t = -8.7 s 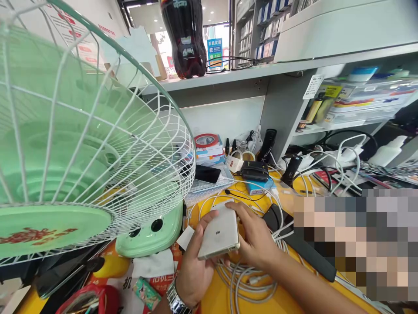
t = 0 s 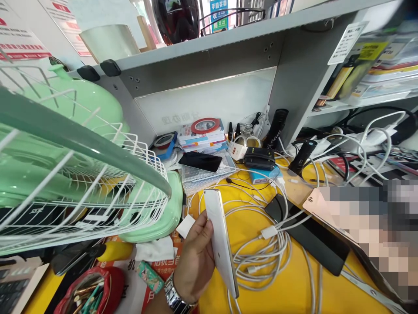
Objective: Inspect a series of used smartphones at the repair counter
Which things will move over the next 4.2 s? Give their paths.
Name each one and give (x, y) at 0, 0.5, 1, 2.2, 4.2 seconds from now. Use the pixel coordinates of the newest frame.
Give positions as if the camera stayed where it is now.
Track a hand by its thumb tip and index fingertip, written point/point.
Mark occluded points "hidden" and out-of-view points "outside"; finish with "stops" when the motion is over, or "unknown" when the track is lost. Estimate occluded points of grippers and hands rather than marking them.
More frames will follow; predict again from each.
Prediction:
white Xiaomi smartphone with gold edge: (221, 242) (223, 243) (221, 239) (237, 243) (223, 254)
left hand: (214, 221)/(216, 205) (212, 220)/(214, 207) (215, 232)/(214, 210) (240, 255)/(215, 205) (209, 221)/(218, 212)

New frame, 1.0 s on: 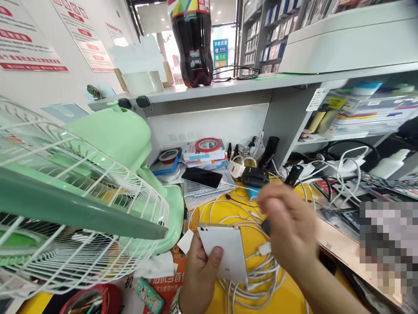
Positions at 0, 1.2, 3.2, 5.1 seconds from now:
white Xiaomi smartphone with gold edge: (223, 253) (238, 258) (226, 267) (229, 275)
left hand: (219, 245)/(216, 226) (240, 270)/(217, 221) (212, 235)/(220, 228) (226, 244)/(228, 242)

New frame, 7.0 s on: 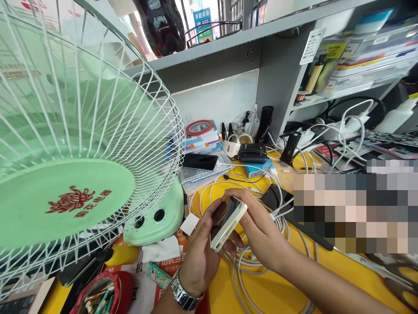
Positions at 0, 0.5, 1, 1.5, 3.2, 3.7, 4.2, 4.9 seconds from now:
white Xiaomi smartphone with gold edge: (228, 223) (228, 221) (228, 224) (230, 222) (209, 217) (218, 224) (241, 239) (249, 226)
left hand: (210, 215)/(223, 202) (210, 214)/(222, 202) (213, 218)/(221, 202) (215, 217)/(222, 201) (201, 217)/(189, 193) (212, 217)/(195, 194) (209, 246)/(226, 213) (236, 261)/(246, 227)
right hand: (237, 206)/(225, 197) (236, 204)/(226, 198) (237, 206)/(224, 199) (237, 206)/(224, 198) (243, 200)/(234, 187) (226, 215)/(218, 196) (227, 232)/(215, 213) (244, 193)/(221, 211)

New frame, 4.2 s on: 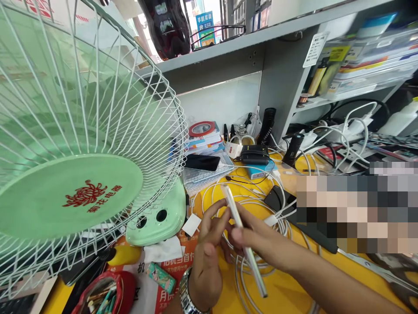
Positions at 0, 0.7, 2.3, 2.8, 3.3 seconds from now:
white Xiaomi smartphone with gold edge: (244, 240) (252, 227) outside hidden hidden
left hand: (213, 247)/(230, 214) (240, 262)/(250, 228) outside (69, 229)/(69, 225) (59, 264)/(61, 257)
right hand: (231, 233)/(218, 214) (247, 194)/(224, 212) (273, 188)/(256, 185) (256, 192)/(246, 189) (254, 195)/(244, 191)

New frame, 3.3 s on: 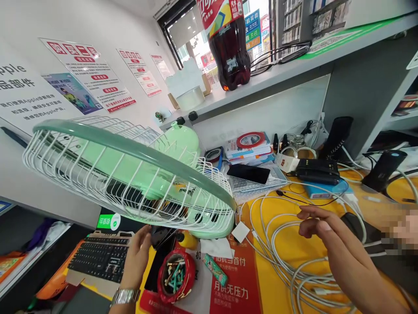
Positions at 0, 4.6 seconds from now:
left hand: (152, 234)/(151, 229) (261, 253)/(290, 258)
right hand: (318, 221)/(302, 213) (308, 222)/(294, 212)

